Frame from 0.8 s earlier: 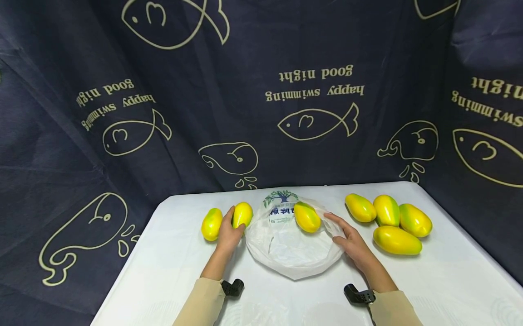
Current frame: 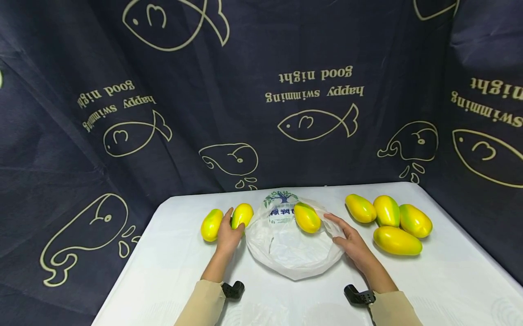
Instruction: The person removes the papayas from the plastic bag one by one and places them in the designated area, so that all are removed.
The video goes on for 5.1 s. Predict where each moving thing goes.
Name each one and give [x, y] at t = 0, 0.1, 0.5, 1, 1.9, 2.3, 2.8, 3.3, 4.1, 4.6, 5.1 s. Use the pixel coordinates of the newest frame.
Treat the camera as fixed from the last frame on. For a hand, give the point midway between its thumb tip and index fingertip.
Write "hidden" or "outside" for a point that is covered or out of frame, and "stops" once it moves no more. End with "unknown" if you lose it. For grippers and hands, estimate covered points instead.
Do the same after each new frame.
yellow-green papaya: [307, 218] [307, 218] [307, 218] [307, 218] [307, 218] [307, 218] [308, 218] [309, 218] [308, 218] [306, 219] [296, 219]
left hand: [237, 217] [236, 215] [235, 212] [241, 203] [281, 205] [295, 209] [302, 212] [306, 213] [306, 214] [304, 214] [293, 216]

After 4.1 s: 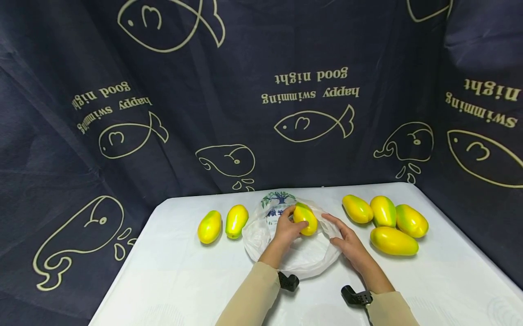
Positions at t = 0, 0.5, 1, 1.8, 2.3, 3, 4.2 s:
yellow-green papaya: [305, 219] [303, 220] [292, 220] [267, 230] [246, 239] [226, 252] [226, 254]
left hand: [303, 215] [301, 215] [290, 217] [263, 227] [241, 238] [222, 250] [221, 252]

